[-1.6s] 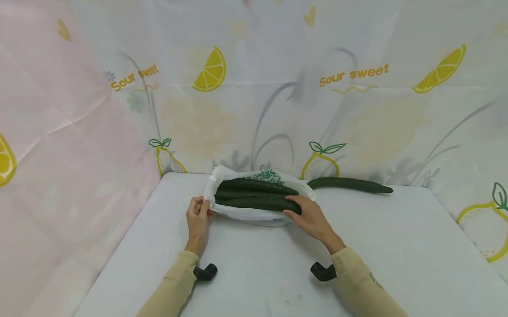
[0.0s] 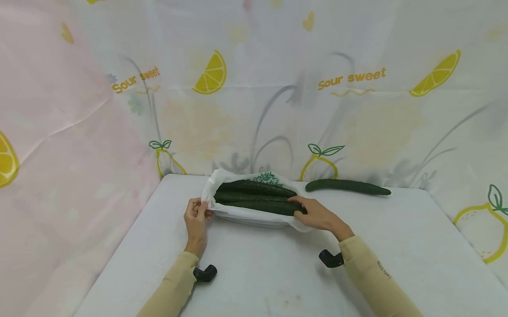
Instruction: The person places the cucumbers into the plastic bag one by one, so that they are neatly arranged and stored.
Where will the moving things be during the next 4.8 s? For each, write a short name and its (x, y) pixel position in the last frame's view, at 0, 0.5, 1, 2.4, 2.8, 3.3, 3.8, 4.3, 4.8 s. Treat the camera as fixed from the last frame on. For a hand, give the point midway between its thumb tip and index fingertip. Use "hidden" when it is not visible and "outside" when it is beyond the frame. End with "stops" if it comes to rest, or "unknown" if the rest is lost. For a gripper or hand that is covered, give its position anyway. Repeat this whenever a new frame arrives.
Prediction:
right hand: (287, 207) (289, 212) (295, 218) (303, 211) (326, 196) (352, 191) (366, 189) stops

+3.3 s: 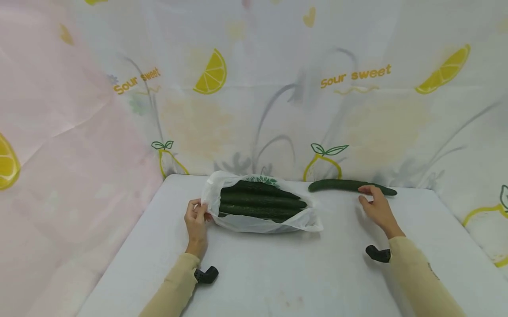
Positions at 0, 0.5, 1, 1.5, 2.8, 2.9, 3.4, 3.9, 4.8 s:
curved dark green cucumber: (352, 185) (352, 185) (351, 184) (351, 185) (349, 190) (350, 190) (358, 183) (356, 181) (348, 176)
right hand: (356, 191) (371, 189) (371, 189) (370, 190) (373, 197) (373, 198) (380, 198) (380, 196) (370, 191)

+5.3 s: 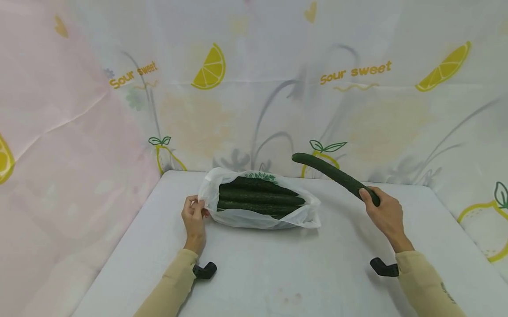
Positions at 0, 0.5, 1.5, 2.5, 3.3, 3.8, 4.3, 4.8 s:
curved dark green cucumber: (338, 174) (329, 179) (304, 185) (283, 196) (272, 199) (264, 200) (257, 201) (251, 201)
right hand: (361, 191) (352, 195) (331, 196) (309, 201) (296, 202) (289, 201) (280, 201) (273, 200)

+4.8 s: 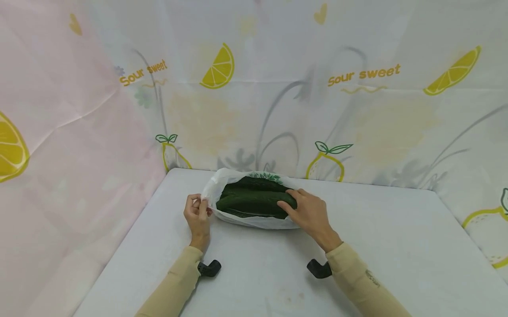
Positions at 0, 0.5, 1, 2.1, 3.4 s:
right hand: (278, 199) (277, 197) (279, 200) (282, 210) (289, 207)

